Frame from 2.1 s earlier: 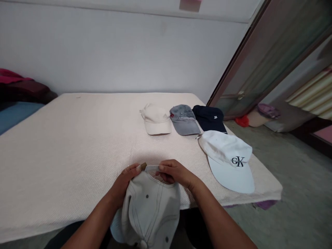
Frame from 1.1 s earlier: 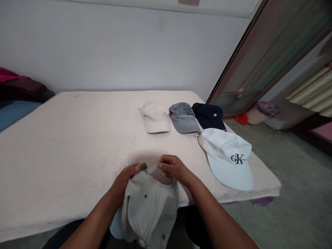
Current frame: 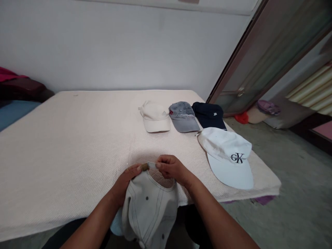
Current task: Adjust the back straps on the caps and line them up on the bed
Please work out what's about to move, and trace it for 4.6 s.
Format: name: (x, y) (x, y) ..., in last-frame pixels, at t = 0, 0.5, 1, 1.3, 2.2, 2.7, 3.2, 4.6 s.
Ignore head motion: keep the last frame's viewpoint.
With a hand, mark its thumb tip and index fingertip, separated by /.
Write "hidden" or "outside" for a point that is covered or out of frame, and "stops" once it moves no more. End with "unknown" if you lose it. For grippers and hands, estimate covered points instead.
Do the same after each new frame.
left hand: (144, 167)/(149, 168) (143, 169)/(149, 170) (144, 171)/(149, 172) (145, 170)/(150, 171) (146, 171)/(151, 173) (145, 171)/(148, 174) (147, 171)/(151, 175) (149, 171)/(149, 178)
right hand: (156, 164)/(159, 167) (155, 166)/(158, 170) (156, 170)/(159, 174) (155, 169)/(159, 175) (155, 169)/(157, 175) (155, 173)/(159, 178) (154, 169)/(157, 176) (153, 172)/(156, 175)

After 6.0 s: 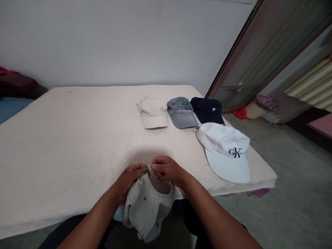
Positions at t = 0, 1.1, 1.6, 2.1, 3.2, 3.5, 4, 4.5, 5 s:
light blue polo cap: (148, 204) (147, 205) (148, 205) (147, 204) (148, 207) (148, 208) (148, 208) (146, 211) (147, 215)
left hand: (147, 169)/(148, 172) (148, 169)/(150, 170) (149, 169)/(152, 171) (146, 170)/(151, 169) (147, 172)/(150, 173) (150, 177)/(149, 174) (151, 177)/(151, 176) (148, 176)/(148, 177) (145, 169)/(153, 178)
right hand: (152, 167)/(154, 170) (151, 166)/(152, 167) (149, 167)/(144, 164) (154, 158)/(150, 165) (153, 173)/(157, 176) (152, 173)/(156, 174) (151, 174)/(156, 176) (150, 175)/(150, 173) (152, 182)/(149, 175)

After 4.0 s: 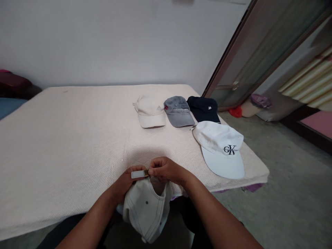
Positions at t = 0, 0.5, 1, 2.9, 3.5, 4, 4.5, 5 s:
light blue polo cap: (146, 205) (144, 208) (144, 212) (173, 152) stops
left hand: (148, 175)/(148, 174) (145, 174)/(145, 175) (142, 167)/(150, 176) (161, 162)/(160, 160) (129, 190)/(127, 196) (93, 223)/(96, 221) (76, 225)/(81, 222) (95, 203)/(97, 202)
right hand: (148, 172)/(153, 174) (146, 173)/(147, 171) (149, 180)/(146, 173) (189, 141)/(186, 140) unknown

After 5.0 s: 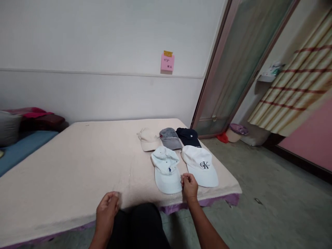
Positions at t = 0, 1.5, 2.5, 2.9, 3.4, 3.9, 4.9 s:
left hand: (120, 193)/(118, 196) (121, 192)/(120, 198) (108, 191)/(79, 167) (106, 194)/(72, 169) (110, 199)/(74, 168) (113, 192)/(75, 163) (134, 221)/(130, 242)
right hand: (183, 176)/(183, 176) (183, 183)/(183, 182) (141, 168)/(152, 142) (143, 172)/(154, 145) (148, 173)/(159, 145) (151, 172)/(164, 143) (179, 188)/(182, 186)

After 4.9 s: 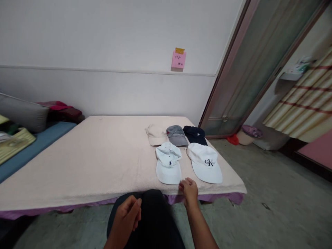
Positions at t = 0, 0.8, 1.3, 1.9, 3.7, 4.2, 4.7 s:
light blue polo cap: (169, 163) (150, 176) (122, 180) (132, 236) (111, 236) (114, 179) (120, 159)
left hand: (142, 199)/(138, 214) (123, 186)/(134, 188) (95, 171)/(98, 161) (127, 206)/(134, 197) (91, 199)/(99, 197) (95, 155)/(100, 153) (111, 165)/(111, 165)
right hand: (182, 180)/(185, 179) (167, 189)/(162, 181) (140, 198)/(140, 193) (135, 211)/(130, 197) (147, 177)/(140, 180) (133, 160)/(131, 157) (136, 166)/(137, 164)

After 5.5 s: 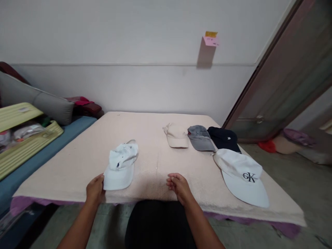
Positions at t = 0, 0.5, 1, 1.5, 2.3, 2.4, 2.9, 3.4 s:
light blue polo cap: (128, 163) (122, 166) stops
white CK cap: (241, 175) (241, 175) (234, 176) (176, 178) (179, 226) (179, 228) (180, 238) outside

